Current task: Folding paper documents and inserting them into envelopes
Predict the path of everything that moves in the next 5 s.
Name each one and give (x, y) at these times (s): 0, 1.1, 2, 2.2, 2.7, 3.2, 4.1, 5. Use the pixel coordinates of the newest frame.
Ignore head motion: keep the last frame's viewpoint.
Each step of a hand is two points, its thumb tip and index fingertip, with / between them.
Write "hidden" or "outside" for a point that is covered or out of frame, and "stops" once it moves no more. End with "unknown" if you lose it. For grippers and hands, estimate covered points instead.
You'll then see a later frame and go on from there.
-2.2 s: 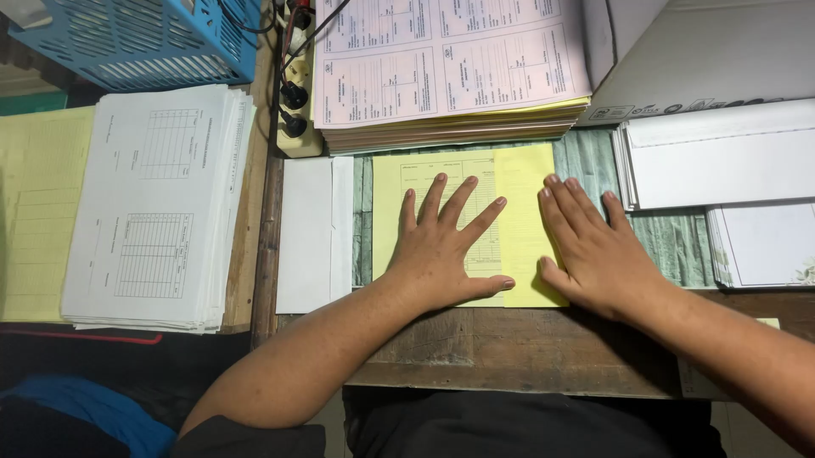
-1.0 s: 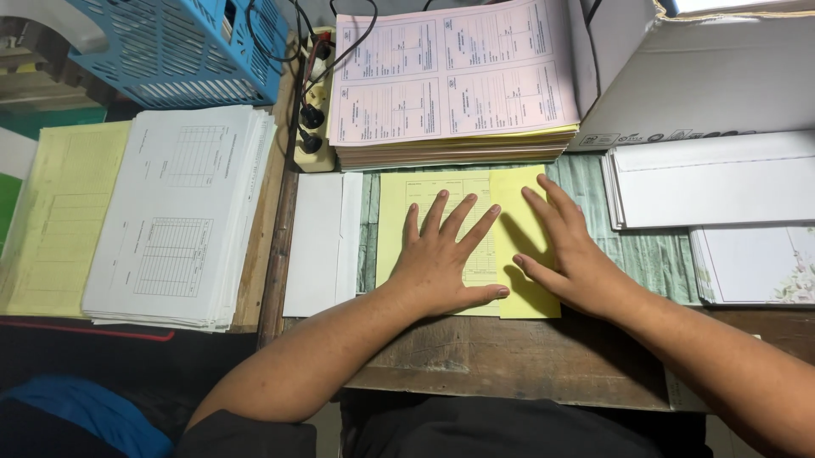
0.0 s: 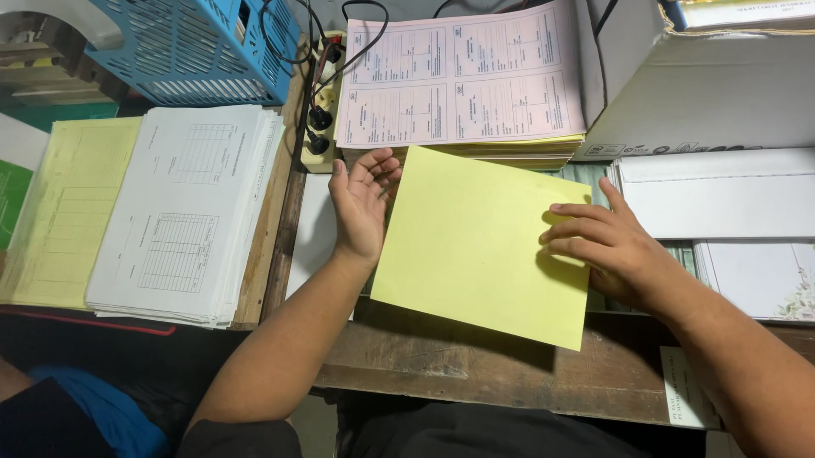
left hand: (335, 165)/(388, 155) (475, 278)/(484, 239) (490, 274)/(493, 219) (490, 274)/(493, 219) (494, 300)/(494, 217) (495, 318)/(492, 215) (494, 322)/(492, 215) (502, 280)/(476, 183)
right hand: (564, 251)/(550, 248) (523, 276)/(515, 254) (521, 287)/(522, 233) (523, 293)/(526, 235) (523, 313)/(525, 225) (512, 301)/(518, 201) (522, 297)/(523, 218) (532, 269)/(546, 195)

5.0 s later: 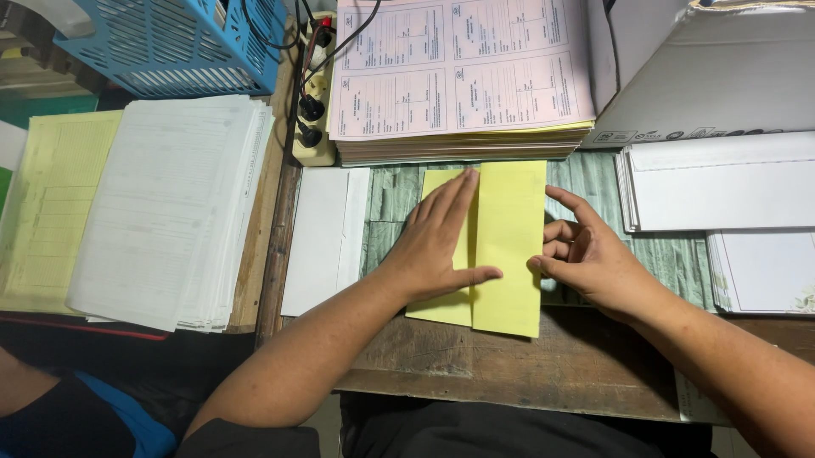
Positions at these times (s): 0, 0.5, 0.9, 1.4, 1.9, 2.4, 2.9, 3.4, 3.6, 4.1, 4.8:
yellow paper form: (490, 247) (497, 255) (490, 254) (511, 254) stops
left hand: (506, 281)/(476, 178) (404, 184)/(443, 172) (458, 229)/(443, 174) (485, 259)/(500, 232) (506, 301)/(512, 239) (509, 293)/(510, 243) (514, 295)/(519, 241) stops
right hand: (537, 267)/(550, 187) (551, 266)/(557, 255) (553, 268)/(534, 240) (557, 253)/(535, 229) (541, 262)/(535, 224) (540, 260)/(539, 218) (540, 263)/(538, 222) (541, 266)/(540, 222) stops

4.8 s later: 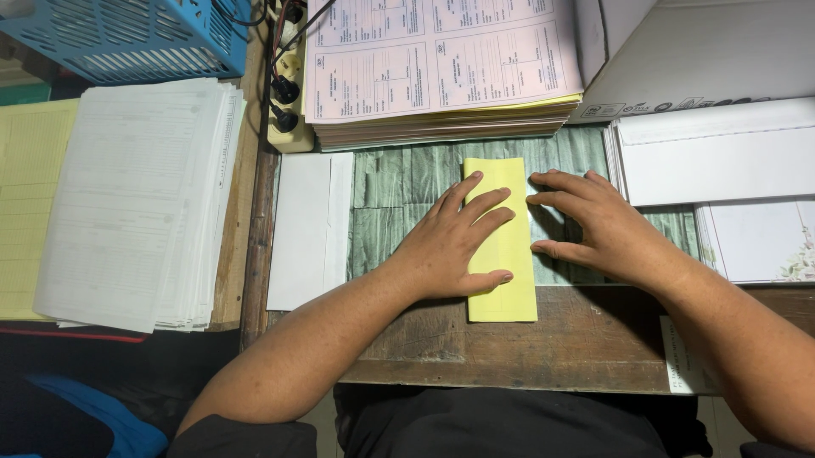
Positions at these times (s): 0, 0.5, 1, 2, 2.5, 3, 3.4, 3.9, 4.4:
yellow paper form: (499, 240) (496, 242) (500, 250) (501, 256) (486, 250) (516, 232) (525, 225) (513, 242) (516, 240)
white envelope: (723, 151) (723, 151) (723, 151) (723, 151) (723, 151) (723, 151) (737, 146) (545, 215) (560, 232)
left hand: (506, 276)/(509, 216) (507, 280)/(511, 213) (495, 277)/(475, 180) (474, 268)/(472, 172) (448, 430)/(475, 344) (522, 320)/(515, 259) (510, 289)/(510, 253) (520, 269)/(507, 228) (505, 271)/(503, 229)
right hand: (533, 251)/(530, 200) (515, 286)/(509, 195) (518, 288)/(512, 196) (523, 285)/(513, 191) (523, 284)/(511, 190) (654, 224)/(655, 167) (669, 211)/(664, 200) (556, 241)/(550, 174) (568, 236)/(555, 168)

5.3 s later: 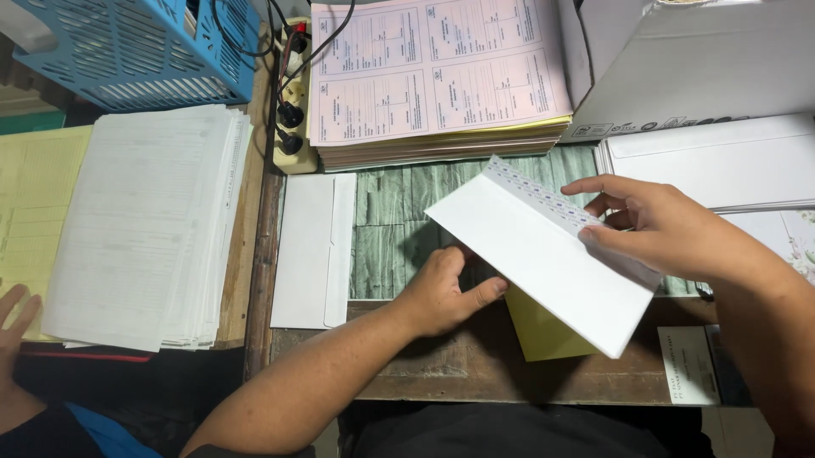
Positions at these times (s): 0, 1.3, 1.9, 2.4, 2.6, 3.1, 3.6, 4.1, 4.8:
yellow paper form: (545, 324) (545, 324) (545, 324) (545, 324) (545, 324) (539, 249) (524, 256) (517, 275) (626, 173)
white envelope: (545, 260) (501, 230) (494, 238) (499, 240) (493, 237) (471, 226) (460, 226) (454, 219) (456, 218)
left hand: (505, 282)/(504, 248) (456, 223)/(448, 192) (503, 278)/(453, 177) (499, 284)/(451, 177) (477, 266)/(439, 172) (449, 231)/(441, 175) (449, 234)/(430, 167) (449, 226)/(420, 159) (462, 230)/(394, 164)
right hand: (587, 231)/(563, 196) (517, 259)/(501, 241) (507, 275)/(513, 293) (512, 269)/(539, 307) (517, 265)/(547, 301) (546, 261)/(512, 239) (554, 247)/(541, 247) (541, 262)/(519, 243) (703, 185)/(560, 150)

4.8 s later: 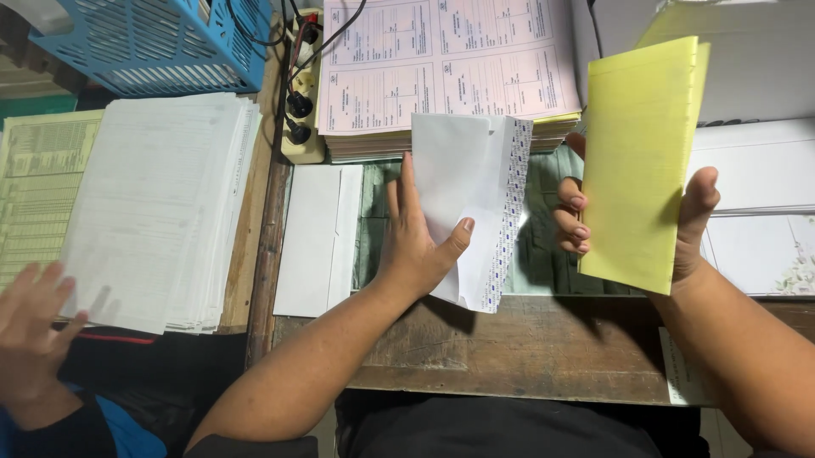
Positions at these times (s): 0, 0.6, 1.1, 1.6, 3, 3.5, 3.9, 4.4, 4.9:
yellow paper form: (639, 165) (555, 197) (532, 215) (535, 213) (513, 207) hidden hidden hidden hidden
white envelope: (465, 210) (456, 204) (455, 202) (460, 201) (489, 208) (493, 212) (470, 201) (455, 209) (333, 239)
left hand: (470, 222)/(404, 155) (470, 221)/(398, 156) (484, 234)/(399, 157) (488, 241)/(406, 161) (476, 229)/(449, 169) (483, 236)/(448, 174) (465, 222)/(420, 160) (505, 275)/(450, 158) (372, 268)/(336, 186)
right hand: (716, 178)/(571, 144) (554, 223)/(547, 197) (525, 250)/(526, 231) (532, 221)/(532, 243) (541, 231)/(524, 225) (532, 234)/(515, 221) (561, 204)/(546, 201) (513, 272)/(479, 224) (509, 295)/(469, 278)

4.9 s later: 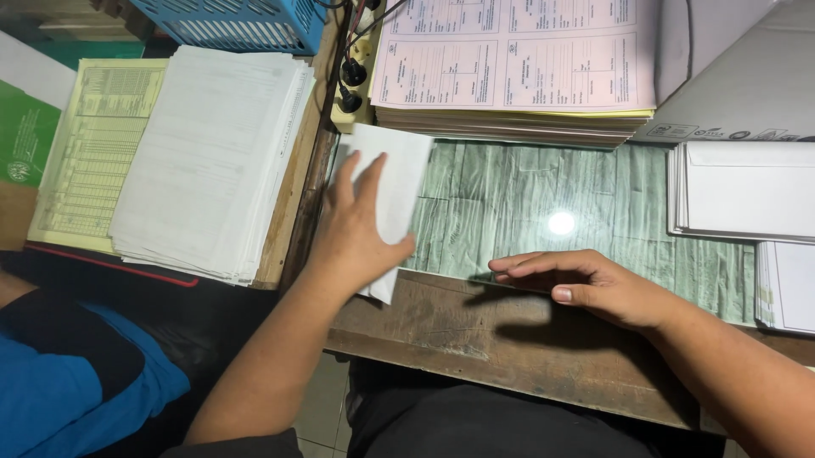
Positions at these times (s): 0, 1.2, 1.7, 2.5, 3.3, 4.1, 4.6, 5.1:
white envelope: (379, 210) (366, 200) stops
pink paper form: (507, 36) (517, 35) (518, 52) (581, 125) (538, 239) (540, 220) (523, 223) (524, 225)
left hand: (407, 246)/(383, 158) (487, 109)/(497, 110) (503, 128)/(490, 121) (456, 167)/(473, 145) (502, 398)/(451, 377) (508, 280)/(531, 210) (501, 284)/(532, 220) (509, 278)/(528, 206)
right hand: (547, 292)/(505, 269) (546, 283)/(515, 275) (551, 280)/(518, 272) (584, 244)/(570, 186) (633, 243)/(636, 150) (675, 185)/(681, 187) (568, 256)/(568, 240) (573, 258)/(576, 217)

